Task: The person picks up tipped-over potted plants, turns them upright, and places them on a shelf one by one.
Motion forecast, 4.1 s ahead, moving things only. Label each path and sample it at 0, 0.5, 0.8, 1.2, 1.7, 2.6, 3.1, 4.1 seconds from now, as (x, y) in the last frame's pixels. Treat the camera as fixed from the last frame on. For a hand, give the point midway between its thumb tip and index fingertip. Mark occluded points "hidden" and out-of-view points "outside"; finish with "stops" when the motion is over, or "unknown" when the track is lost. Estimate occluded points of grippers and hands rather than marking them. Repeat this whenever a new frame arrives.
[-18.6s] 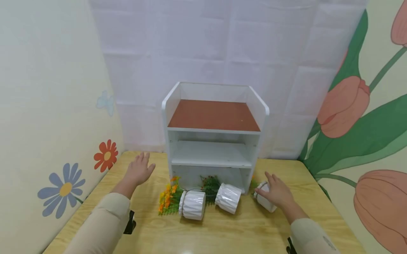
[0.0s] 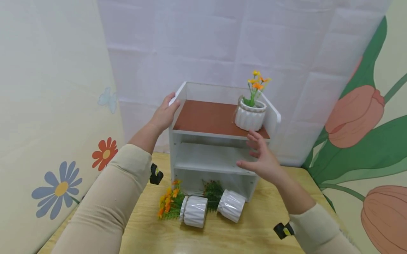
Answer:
right hand: (236, 145) (229, 165) (226, 171) (224, 180) (220, 190) (216, 197) stops

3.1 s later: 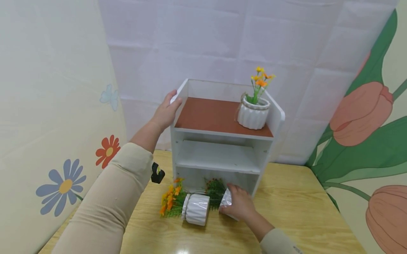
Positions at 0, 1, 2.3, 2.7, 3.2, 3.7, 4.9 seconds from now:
white pot with green grass and small red flowers: (230, 202) (231, 202) (242, 205) (245, 206) (248, 208) (251, 210) (252, 213)
right hand: (217, 197) (220, 198) (235, 201) (239, 202) (242, 204) (246, 206) (249, 210)

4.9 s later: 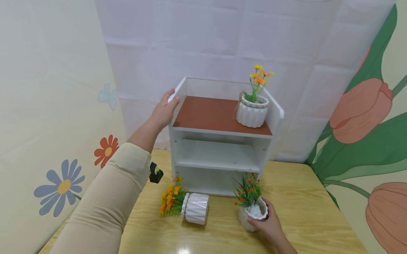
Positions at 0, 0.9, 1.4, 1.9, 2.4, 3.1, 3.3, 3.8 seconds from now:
white pot with green grass and small red flowers: (252, 212) (251, 214) (251, 215) (250, 211) (247, 199) (245, 173) (242, 163) (237, 146)
right hand: (248, 209) (247, 210) (246, 210) (245, 205) (243, 192) (239, 165) (238, 156) (233, 137)

